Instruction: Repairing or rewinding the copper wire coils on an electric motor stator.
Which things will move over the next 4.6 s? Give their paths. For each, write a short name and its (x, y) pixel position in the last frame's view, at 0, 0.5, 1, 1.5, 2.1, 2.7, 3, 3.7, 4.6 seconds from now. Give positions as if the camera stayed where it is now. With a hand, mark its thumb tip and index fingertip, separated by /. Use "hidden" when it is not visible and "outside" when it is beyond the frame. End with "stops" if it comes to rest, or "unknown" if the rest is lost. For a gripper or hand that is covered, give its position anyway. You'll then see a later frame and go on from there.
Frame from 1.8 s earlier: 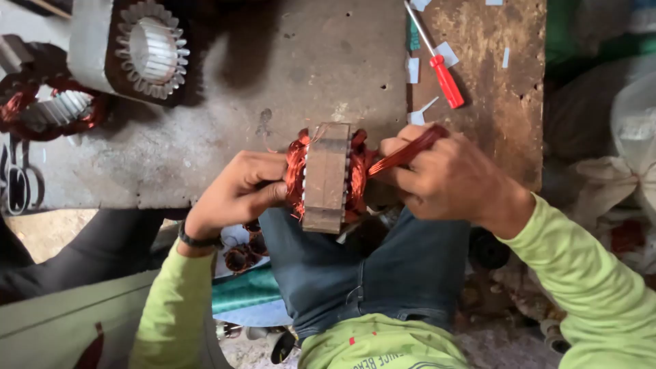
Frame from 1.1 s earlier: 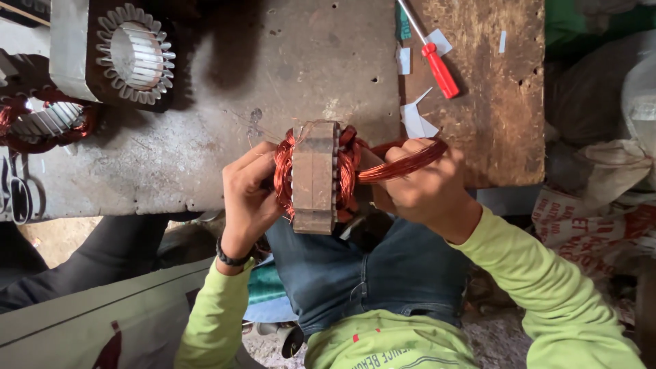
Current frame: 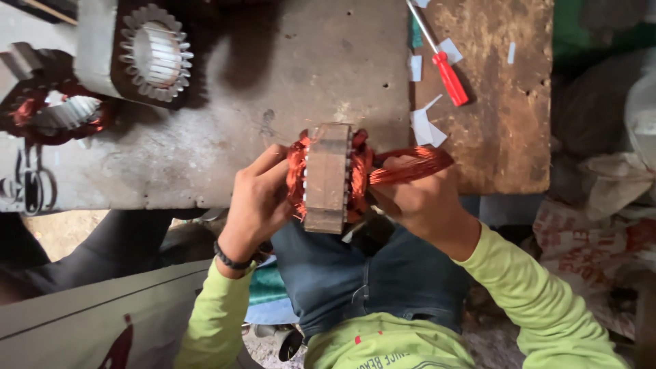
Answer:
small white insulation paper piece: (437, 135) (437, 135) (437, 135) (437, 135) (437, 135) (437, 135) (437, 135) (470, 154) hidden
left hand: (297, 185)/(305, 165) (295, 179)/(300, 163) (299, 188)/(309, 165) (300, 184)/(303, 172) (299, 183)/(300, 175) (303, 193)/(306, 174) (293, 195)/(300, 182) (326, 213)/(315, 172) (324, 216)/(317, 168)
right hand: (371, 190)/(375, 182) (369, 182)/(381, 179) (372, 192)/(378, 181) (370, 194)/(373, 180) (375, 181)/(379, 176) (368, 191)/(365, 176) (373, 199)/(377, 188) (448, 188)/(461, 149) (430, 210)/(410, 200)

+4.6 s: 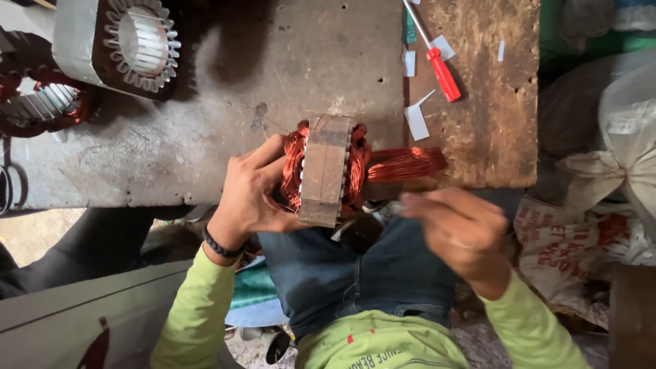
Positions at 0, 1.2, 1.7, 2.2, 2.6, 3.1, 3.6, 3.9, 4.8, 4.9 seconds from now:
motor stator with copper windings and a loose coil loop: (325, 170) (325, 172) (329, 175) (328, 179) (335, 175) (329, 180) (338, 159) (334, 159) (331, 154) (332, 152)
left hand: (320, 209)/(313, 160) (317, 211)/(312, 161) (322, 220)/(315, 165) (326, 228)/(313, 165) (294, 199)/(291, 178) (294, 196)/(300, 178) (299, 160)/(319, 170) (296, 155)/(311, 171) (303, 146)/(304, 166) (301, 149)/(304, 167)
right hand: (424, 203)/(406, 193) (382, 190)/(380, 178) (381, 189)/(378, 175) (373, 193)/(367, 179) (377, 187)/(386, 187) (328, 240)/(341, 218) (354, 150)/(342, 152) (347, 161)/(338, 155) (378, 141)/(394, 137) (378, 135)/(397, 134)

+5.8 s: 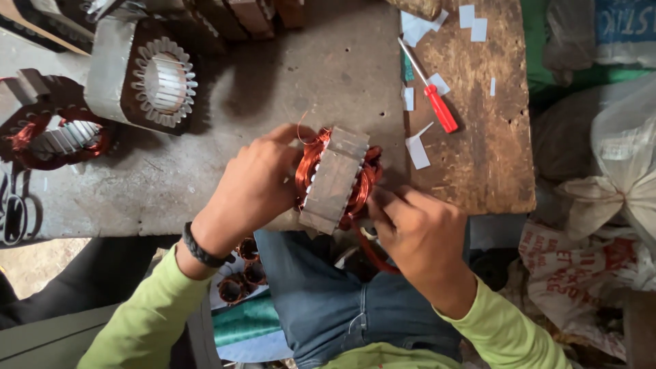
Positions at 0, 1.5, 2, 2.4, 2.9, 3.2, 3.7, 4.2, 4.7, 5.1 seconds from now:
red-handled screwdriver: (430, 91) (430, 91) (430, 91) (430, 91) (436, 103) (487, 176) (380, 208) (381, 211) (387, 213) (379, 212)
left hand: (306, 174)/(305, 170) (308, 180)/(316, 165) (315, 181)/(308, 171) (312, 180)/(320, 167) (313, 189)/(320, 167) (307, 187)/(322, 165) (313, 186)/(323, 168) (310, 187)/(324, 169) (313, 187)/(329, 163) (314, 188)/(330, 162)
right hand: (373, 202)/(377, 191) (370, 205)/(369, 197) (371, 211)/(361, 190) (368, 208)/(368, 196) (438, 105)/(457, 92) (492, 184)/(486, 173) (382, 222)/(388, 216) (385, 219)/(383, 215) (386, 226)/(385, 214) (394, 226)/(378, 215)

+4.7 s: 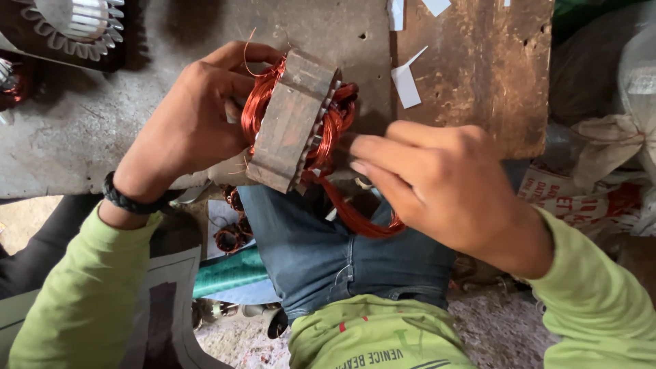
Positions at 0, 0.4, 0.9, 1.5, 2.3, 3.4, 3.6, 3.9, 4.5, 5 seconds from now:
motor stator with copper windings and a loose coil loop: (293, 121) (295, 120) (297, 121) (302, 122) (310, 121) (298, 120) (299, 123) (299, 124) (308, 122) (307, 121)
red-handled screwdriver: (359, 150) (354, 150) (374, 141) (365, 133) (386, 145) (368, 131) (368, 141) (383, 154) (450, 93) (439, 98)
left hand: (275, 123)/(292, 91) (275, 124)/(292, 89) (271, 126)/(285, 102) (277, 127)/(276, 111) (268, 119)/(261, 112) (272, 120)/(286, 99) (267, 126)/(282, 106) (275, 129)/(297, 93) (265, 115)/(282, 87) (269, 116)/(282, 97)
right hand: (360, 166)/(360, 152) (372, 167)/(355, 155) (370, 153)/(369, 136) (375, 145)/(389, 153) (392, 165)/(389, 148) (375, 144)/(386, 142) (376, 152)/(384, 148) (384, 167)/(387, 157) (391, 142)/(390, 125) (352, 153)/(352, 141)

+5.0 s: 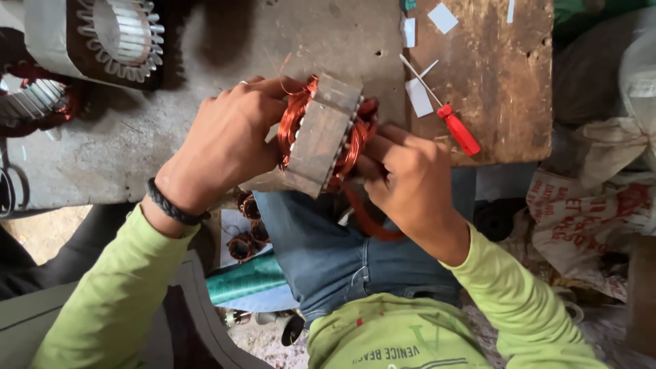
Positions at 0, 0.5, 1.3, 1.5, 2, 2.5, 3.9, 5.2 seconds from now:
motor stator with copper windings and a loose coil loop: (323, 135) (323, 139) (324, 136) (321, 135) (322, 134) (325, 132) (322, 137) (316, 118)
left hand: (288, 132)/(300, 114) (292, 136)/(304, 120) (284, 137)/(281, 136) (283, 135)/(282, 130) (271, 129)/(262, 133) (281, 134)/(269, 134) (277, 138)/(271, 135) (288, 134)/(303, 117)
right hand: (365, 163)/(365, 152) (360, 160)/(364, 150) (367, 167)/(355, 147) (373, 171)/(360, 152) (344, 174)/(338, 155) (392, 142)/(403, 133) (366, 168)/(360, 158) (338, 134)/(334, 133)

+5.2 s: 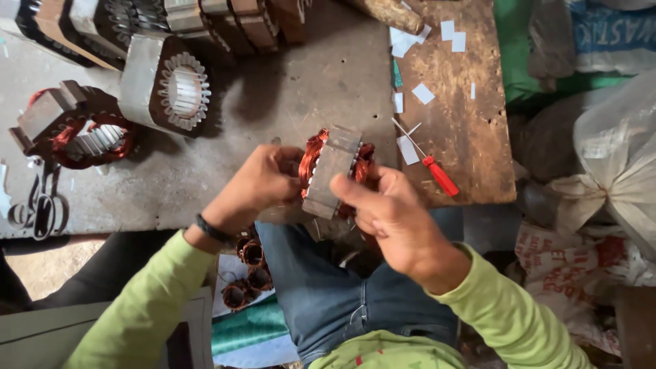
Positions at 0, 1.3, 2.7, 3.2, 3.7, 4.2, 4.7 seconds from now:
motor stator with copper windings and a loose coil loop: (332, 172) (321, 195) stops
left hand: (307, 184)/(320, 171) (306, 185)/(300, 175) (304, 191)/(304, 177) (306, 188)/(305, 184) (303, 188)/(299, 192) (300, 188)/(300, 183) (301, 184)/(296, 183)
right hand: (351, 184)/(346, 184) (379, 152)/(404, 177) (359, 177)/(369, 160) (356, 196)/(362, 172) (354, 203)/(349, 188) (360, 209)/(349, 191) (362, 221)/(354, 205)

